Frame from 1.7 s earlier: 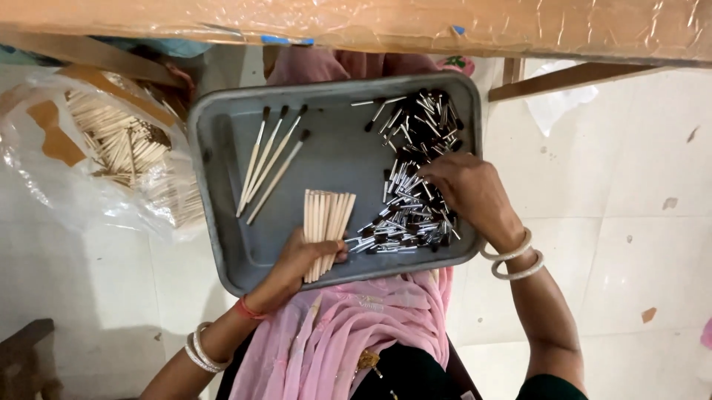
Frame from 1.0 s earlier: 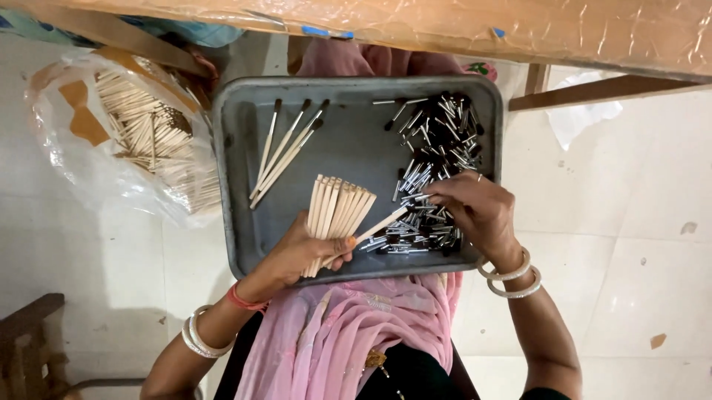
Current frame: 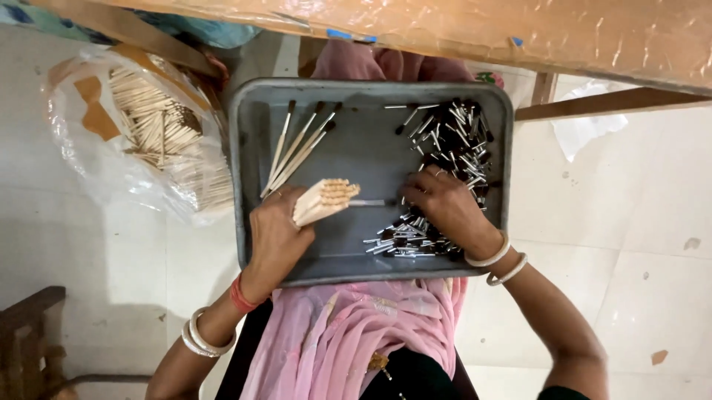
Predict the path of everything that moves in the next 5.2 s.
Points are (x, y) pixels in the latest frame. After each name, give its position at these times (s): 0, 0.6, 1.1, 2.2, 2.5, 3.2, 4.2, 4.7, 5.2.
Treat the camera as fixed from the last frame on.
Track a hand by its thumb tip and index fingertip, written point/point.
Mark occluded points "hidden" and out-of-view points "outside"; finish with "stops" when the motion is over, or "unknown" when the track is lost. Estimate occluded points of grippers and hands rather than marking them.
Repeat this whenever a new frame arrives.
bundle of wooden handles: (322, 202) (315, 205) (329, 221) (283, 199) (321, 212) (329, 216) (342, 213) (299, 192) (321, 213)
wooden-handled paintbrush: (347, 203) (346, 223) (346, 223) (337, 223) (302, 160) (302, 160) (302, 160) hidden hidden
wooden-handled paintbrush: hidden (349, 206) (364, 234) (341, 145) stops
wooden-handled paintbrush: hidden hidden hidden hidden hidden (356, 229) (365, 194) (315, 171) (315, 171)
wooden-handled paintbrush: hidden hidden hidden hidden hidden hidden hidden (330, 204) (356, 225)
left hand: (312, 214)/(314, 193) (340, 220)/(338, 218) (352, 243)/(350, 234) (310, 209)/(306, 193) (344, 226)/(343, 220) (352, 236)/(350, 229) (325, 227)/(332, 203) (324, 210)/(323, 206) (347, 227)/(344, 223)
right hand: (416, 200)/(405, 188) (423, 213)/(411, 202) (422, 200)/(422, 193) (359, 220)/(362, 198) (392, 144)/(387, 133) (421, 171)/(423, 159) (391, 179)/(392, 173) (400, 140)/(402, 130) (409, 184)/(406, 178)

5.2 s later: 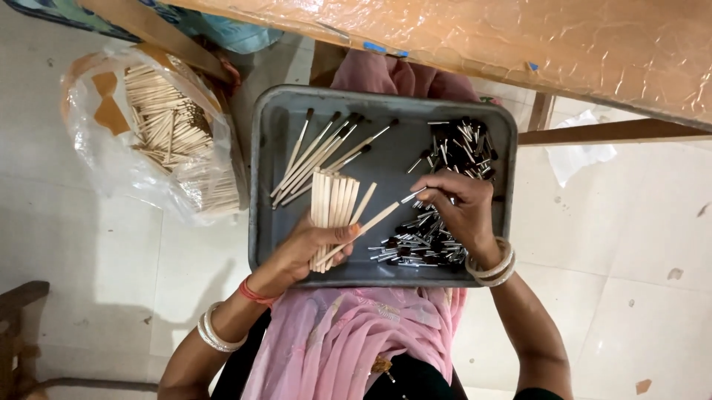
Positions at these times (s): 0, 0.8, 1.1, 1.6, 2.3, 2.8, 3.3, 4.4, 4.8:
bundle of wooden handles: (333, 213) (319, 204) (341, 227) (351, 222) (357, 223) (339, 200) (363, 218) (314, 185) (348, 210)
wooden-handled paintbrush: (368, 226) (333, 177) (333, 177) (333, 177) (333, 177) hidden hidden hidden hidden
wooden-handled paintbrush: hidden hidden hidden (392, 231) (397, 238) (371, 181) (334, 183) hidden hidden
wooden-handled paintbrush: hidden hidden hidden (390, 220) (395, 227) (408, 234) (423, 241) (362, 189) (332, 194)
left hand: (358, 228)/(354, 224) (342, 221)/(343, 212) (354, 245)/(357, 239) (374, 240)/(372, 238) (378, 245)/(374, 239) (332, 217)/(333, 193) (384, 241)/(384, 240) (313, 204)/(320, 180) (359, 229)/(364, 218)
right hand: (420, 190)/(418, 185) (459, 159)/(460, 153) (457, 191)/(465, 185) (466, 193)/(470, 182) (443, 208)/(444, 207) (455, 203)/(460, 201) (465, 206)/(468, 200) (424, 200)/(438, 172) (452, 212)/(455, 209)

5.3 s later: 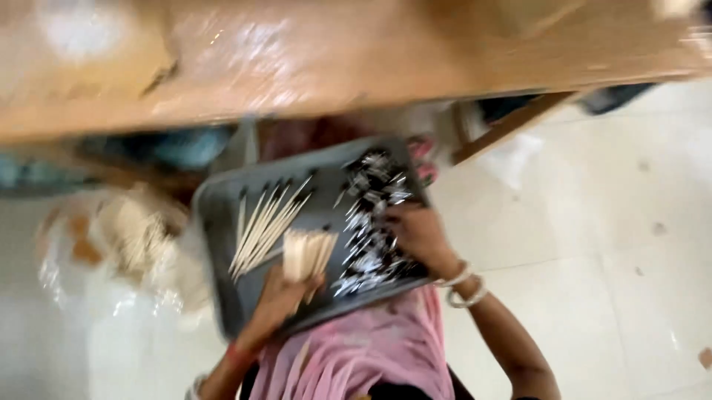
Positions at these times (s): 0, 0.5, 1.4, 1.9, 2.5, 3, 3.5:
bundle of wooden handles: (306, 258) (294, 262) (298, 269) (299, 269) (301, 266) (294, 260) (276, 254)
left hand: (320, 277)/(319, 277) (311, 276)/(318, 277) (312, 282)/(321, 281) (311, 283)/(320, 280) (319, 283)/(321, 284) (279, 285)/(278, 258) (295, 260)/(297, 259)
right hand: (390, 226)/(382, 218) (368, 224)/(357, 223) (369, 228)/(356, 225) (371, 231)/(352, 229) (367, 234)/(349, 231) (344, 220)/(335, 210) (361, 218)/(350, 213)

